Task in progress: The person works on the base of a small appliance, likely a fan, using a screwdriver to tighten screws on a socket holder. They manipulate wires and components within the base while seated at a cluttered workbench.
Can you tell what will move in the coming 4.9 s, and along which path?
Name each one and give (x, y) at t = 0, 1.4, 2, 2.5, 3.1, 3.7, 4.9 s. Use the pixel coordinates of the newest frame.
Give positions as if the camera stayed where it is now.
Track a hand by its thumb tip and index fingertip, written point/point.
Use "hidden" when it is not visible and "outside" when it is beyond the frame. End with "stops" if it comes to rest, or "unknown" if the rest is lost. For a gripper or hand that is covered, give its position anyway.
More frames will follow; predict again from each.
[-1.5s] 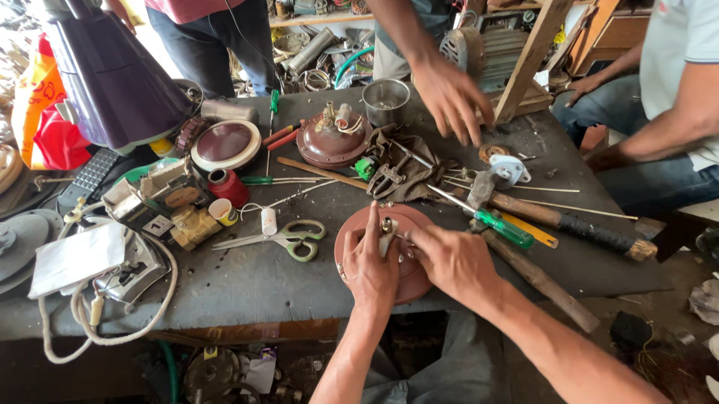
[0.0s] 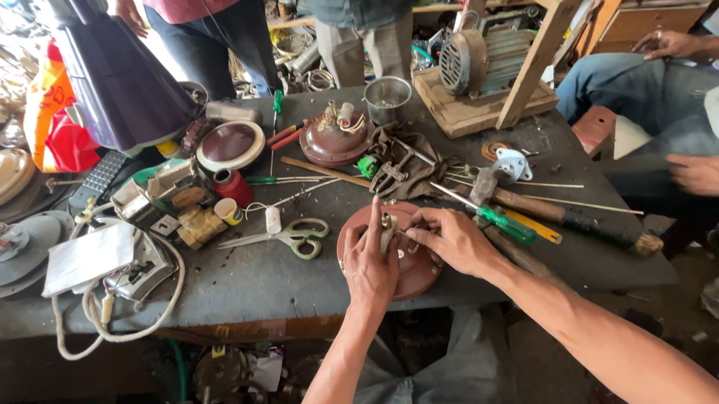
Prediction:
white cylindrical capacitor: (273, 220) (273, 220) (273, 220) (273, 214) (332, 232) (359, 245) (384, 250)
small red-handled screwdriver: (411, 230) (451, 233) (460, 241) (462, 240) (465, 249) (474, 260) (474, 260)
left hand: (395, 238)/(374, 197) (398, 243)/(375, 200) (378, 245)/(352, 209) (287, 217)/(258, 192) (335, 230)/(300, 197) (365, 235)/(346, 219) (371, 225)/(360, 210)
right hand: (409, 231)/(409, 228) (453, 237)/(452, 222) (454, 241)/(454, 221) (457, 241)/(452, 220) (455, 244)/(452, 223) (392, 259)/(391, 214) (388, 263)/(398, 220)

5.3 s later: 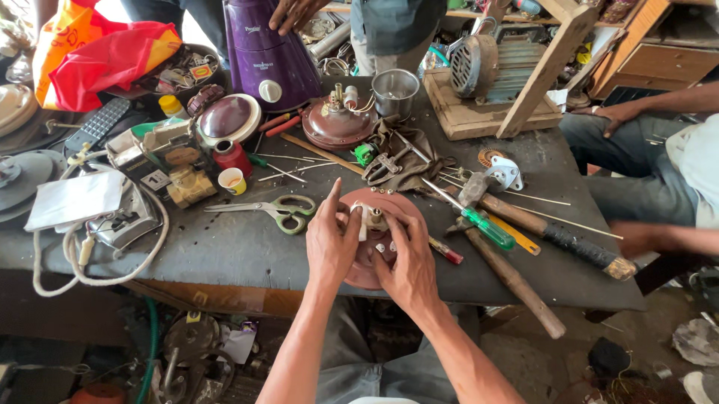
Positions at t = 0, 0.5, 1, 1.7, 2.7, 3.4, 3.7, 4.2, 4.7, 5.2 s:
white cylindrical capacitor: (358, 218) (381, 199) (382, 198) (382, 198) (379, 202) (381, 201) (381, 201) (382, 200) stops
left hand: (357, 209)/(337, 178) (372, 189)/(369, 163) (373, 187)/(373, 162) (373, 186)/(372, 166) (382, 212)/(404, 172) (385, 203)/(396, 161) (397, 210)/(401, 168) (395, 200)/(397, 166) (389, 199)/(391, 156) (387, 196)/(389, 158)
right hand: (375, 251)/(386, 210) (398, 243)/(394, 223) (390, 218)/(398, 199) (402, 230)/(406, 221) (409, 221)/(409, 210) (403, 232)/(406, 224) (411, 225)/(409, 214) (412, 221)/(416, 217) (401, 205)/(402, 189) (407, 209)/(407, 199)

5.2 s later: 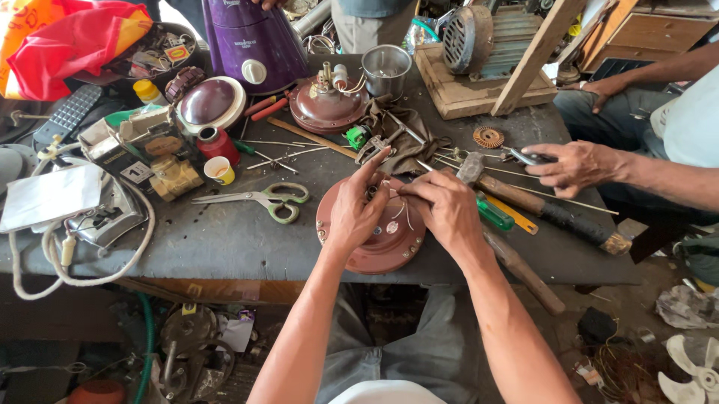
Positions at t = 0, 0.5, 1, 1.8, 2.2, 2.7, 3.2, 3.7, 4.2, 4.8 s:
left hand: (383, 186)/(384, 146) (382, 186)/(384, 146) (382, 186)/(391, 148) (396, 189)/(399, 146) (383, 186)/(395, 146) (388, 188)/(398, 147) (390, 194)/(395, 149) (392, 205)/(400, 157) (391, 212)/(401, 154) (390, 210)/(395, 147)
right hand: (405, 198)/(404, 188) (405, 200)/(409, 193) (405, 204)/(407, 203) (400, 199)/(404, 189) (405, 197)/(408, 191) (406, 203)/(407, 192) (407, 208)/(408, 201) (403, 210)/(402, 204) (407, 203)/(404, 209) (404, 213)/(410, 198)

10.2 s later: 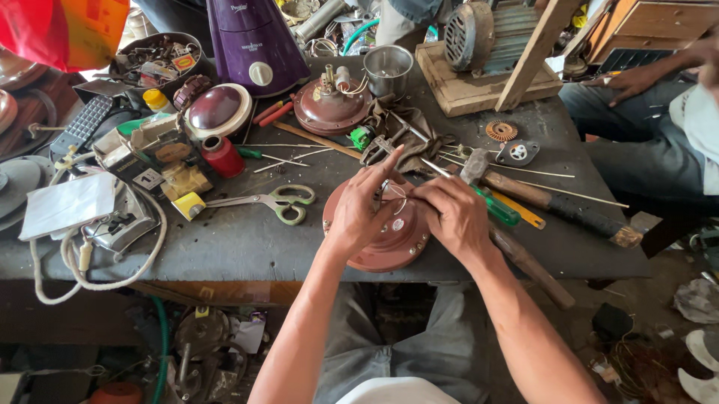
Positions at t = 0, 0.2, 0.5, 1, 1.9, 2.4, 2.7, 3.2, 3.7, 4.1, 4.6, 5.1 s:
left hand: (399, 207)/(399, 143) (398, 205)/(401, 146) (392, 201)/(404, 142) (398, 198)/(418, 144) (379, 215)/(370, 174) (378, 216)/(344, 177) (380, 219)/(349, 169) (374, 185)/(365, 152) (377, 187)/(365, 149) stops
right hand: (416, 200)/(416, 193) (418, 207)/(418, 197) (419, 213)/(418, 206) (413, 212)/(407, 203) (384, 217)/(390, 204) (388, 218)/(391, 203) (388, 216)/(395, 203) (390, 209)/(386, 197) (386, 209)/(396, 182) (383, 210)/(391, 165) (382, 208)/(389, 160) (381, 208)/(384, 160)

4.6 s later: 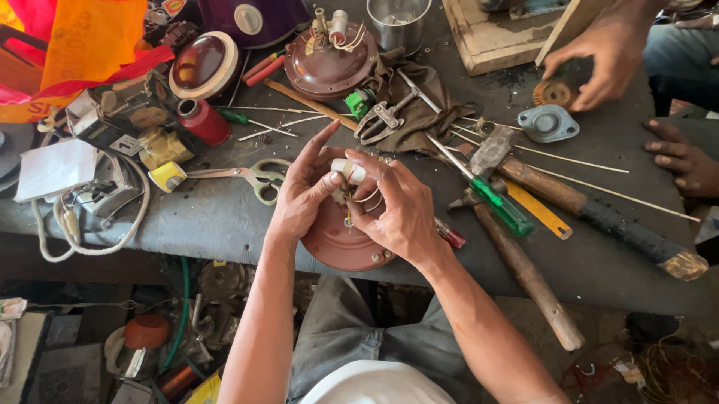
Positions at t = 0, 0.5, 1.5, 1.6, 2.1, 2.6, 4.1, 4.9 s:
white cylindrical capacitor: (348, 171) (346, 171) (345, 171) (343, 170) (339, 175) (338, 176) (326, 176) (326, 176)
left hand: (342, 177)/(335, 123) (344, 178)/(335, 123) (354, 176)/(332, 126) (355, 177)/(335, 126) (351, 194)/(370, 128) (358, 184)/(359, 125) (349, 182)/(369, 127) (348, 180)/(365, 122)
right hand: (353, 200)/(353, 149) (350, 201)/(346, 149) (360, 198)/(369, 180) (361, 198)/(368, 178) (360, 201)/(372, 182) (364, 201)/(370, 188) (432, 226)/(431, 197) (441, 234)/(440, 214)

